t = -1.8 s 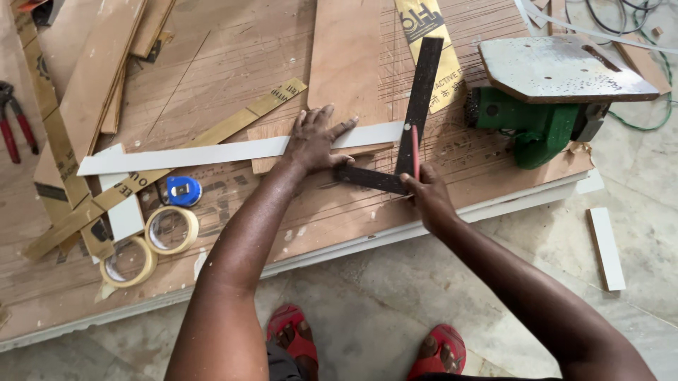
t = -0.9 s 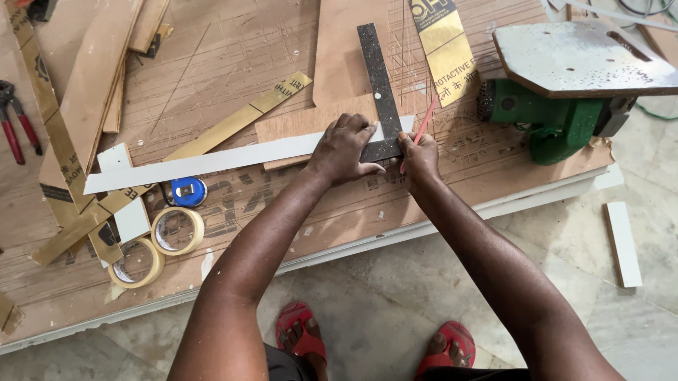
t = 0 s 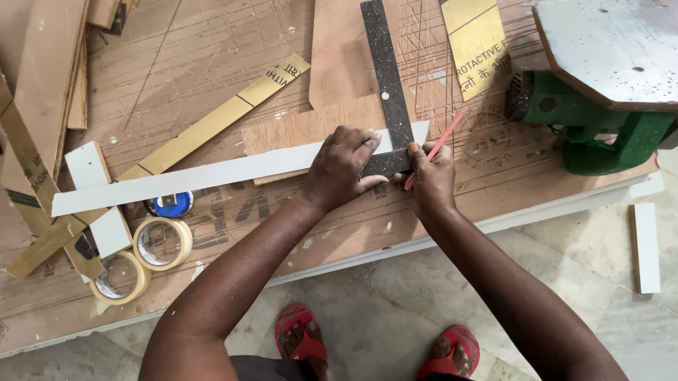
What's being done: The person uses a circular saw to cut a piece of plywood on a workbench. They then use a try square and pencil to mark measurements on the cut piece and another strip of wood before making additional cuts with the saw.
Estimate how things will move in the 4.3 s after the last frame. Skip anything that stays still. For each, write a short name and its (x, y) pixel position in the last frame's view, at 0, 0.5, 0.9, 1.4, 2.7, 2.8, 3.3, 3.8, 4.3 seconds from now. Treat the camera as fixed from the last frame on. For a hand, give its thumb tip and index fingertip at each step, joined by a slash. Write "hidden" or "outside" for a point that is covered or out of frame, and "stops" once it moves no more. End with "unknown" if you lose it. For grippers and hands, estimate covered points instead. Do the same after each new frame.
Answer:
red pencil: (438, 146) (433, 146) (432, 146) (431, 143) (430, 140) (432, 140) (428, 142) (427, 144) (422, 146)
white laminate strip: (244, 168) (243, 167) (243, 170) (258, 162) (252, 154) (252, 154) (253, 162) (255, 168) (253, 177)
blue tape measure: (172, 202) (172, 202) (172, 202) (172, 202) (150, 197) (154, 197) (153, 227) stops
left hand: (381, 186)/(376, 138) (325, 201)/(321, 147) (311, 170)/(324, 152) (310, 168)/(320, 145) (184, 201)/(117, 192) (175, 199)/(129, 190) (344, 195)/(325, 143) (374, 184)/(366, 128) (370, 187)/(377, 135)

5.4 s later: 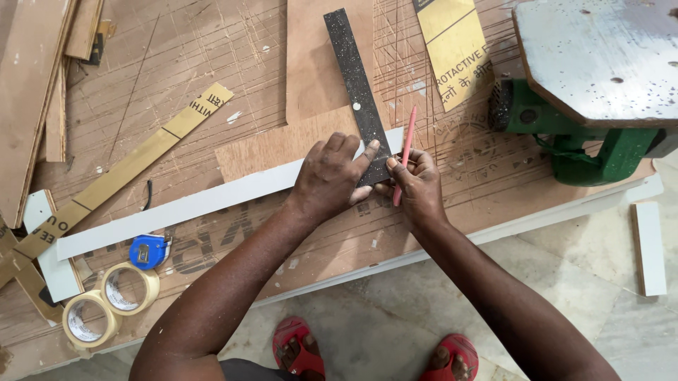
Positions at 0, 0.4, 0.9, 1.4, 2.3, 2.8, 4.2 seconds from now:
red pencil: (406, 156) (410, 155) (408, 152) (409, 152) (407, 152) (443, 127) (443, 141)
right hand: (392, 159)/(397, 152) (395, 158)/(400, 152) (396, 157)/(400, 150) (398, 158)/(400, 151) (395, 159)/(397, 152) (437, 150)/(448, 123) (433, 135)/(425, 123)

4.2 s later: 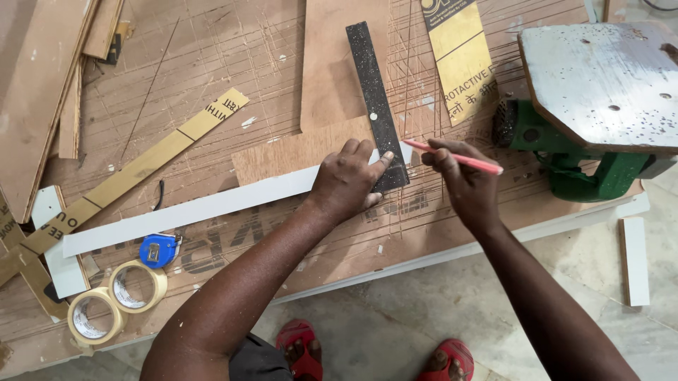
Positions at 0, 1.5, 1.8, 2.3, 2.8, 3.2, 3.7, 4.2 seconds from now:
red pencil: (453, 158) (456, 163) (439, 155) (445, 151) (444, 151) (442, 155) (439, 156) (448, 176)
right hand: (444, 151)/(436, 140) (436, 158)/(430, 157) (425, 151)/(419, 144) (437, 148)/(426, 148) (436, 152)/(424, 142) (432, 156)/(423, 146) (429, 155)/(419, 144) (432, 177)/(425, 175)

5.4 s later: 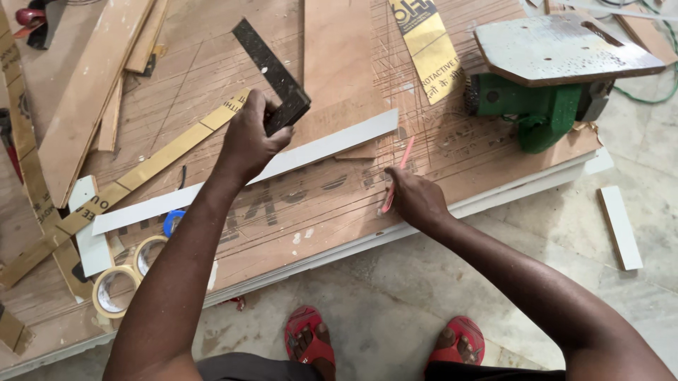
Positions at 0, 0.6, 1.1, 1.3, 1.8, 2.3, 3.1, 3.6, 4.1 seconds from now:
black try square: (278, 76) (166, 92) (153, 101) (123, 86) (276, 45) (334, 125) (365, 95) (370, 117) (376, 124)
red pencil: (397, 176) (435, 116) (418, 121) (402, 106) (390, 68) (421, 123) (406, 129) (398, 127) (407, 137)
white laminate strip: (250, 175) (250, 175) (256, 174) (249, 171) (208, 161) stops
white laminate strip with gold backing: (128, 183) (128, 183) (127, 186) (103, 165) (159, 86) (246, 174) (248, 165) (252, 161) (253, 162)
left hand: (290, 129)/(271, 113) (192, 140)/(175, 120) (194, 151)/(170, 130) (162, 126)/(134, 110) (272, 91)/(264, 88) (323, 156)/(317, 155) (365, 145)/(357, 130) (361, 178)/(360, 150) (345, 146)/(346, 134)
right hand: (392, 188)/(392, 169) (409, 126)/(423, 114) (402, 114)/(404, 112) (387, 103)/(389, 96) (388, 42)/(363, 61) (401, 118)/(411, 114) (391, 120)/(394, 115) (387, 118)/(391, 114) (392, 131)/(394, 127)

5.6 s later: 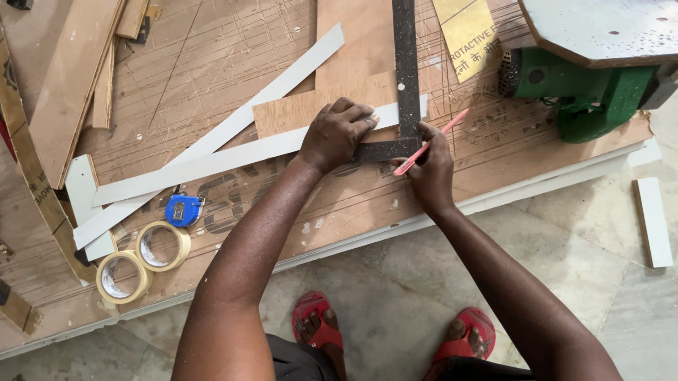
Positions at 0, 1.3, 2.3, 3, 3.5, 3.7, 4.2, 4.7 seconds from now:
black try square: (409, 97) (400, 88) stops
left hand: (369, 125)/(373, 121) (374, 163)/(376, 122) (375, 160)/(375, 126) (361, 127)/(370, 131) (377, 148)/(367, 137) (380, 166)/(370, 132) (370, 162)/(373, 128) (376, 161)/(381, 127)
right hand: (395, 157)/(420, 124) (414, 137)/(421, 126) (417, 145)/(429, 117) (423, 138)/(432, 118) stops

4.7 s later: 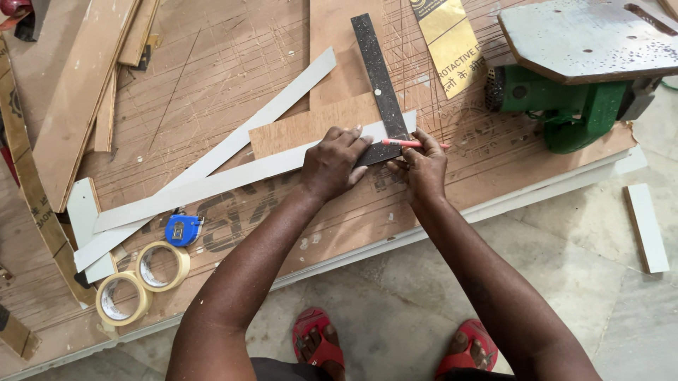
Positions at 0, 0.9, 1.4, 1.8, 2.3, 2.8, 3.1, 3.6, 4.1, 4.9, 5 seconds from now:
black try square: (387, 102) (386, 100) (388, 99) (389, 99) (388, 98) (389, 99) (388, 99) (389, 100) (390, 102) (230, 35) (212, 49)
red pencil: (413, 143) (460, 134) (442, 127) (449, 122) (443, 122) (442, 123) (441, 123) (445, 124) (447, 144) (445, 143) (445, 133)
left hand: (364, 171)/(368, 140) (369, 171)/(388, 132) (371, 172)/(389, 134) (371, 172)/(390, 133) (371, 172)/(389, 133) (369, 172)/(389, 133) (370, 171)/(389, 134) (370, 172)/(391, 135) (361, 158)/(362, 141) (241, 103)/(228, 80) (222, 109)/(208, 88)
right hand: (406, 149)/(416, 131) (450, 125)/(447, 113) (430, 123)/(426, 114) (440, 121)/(431, 119) (430, 119)/(423, 117) (427, 119)/(421, 116) (428, 120)/(422, 117) (429, 122)/(421, 124) (439, 140)/(439, 130) (438, 152)/(437, 129) (433, 139)/(434, 122)

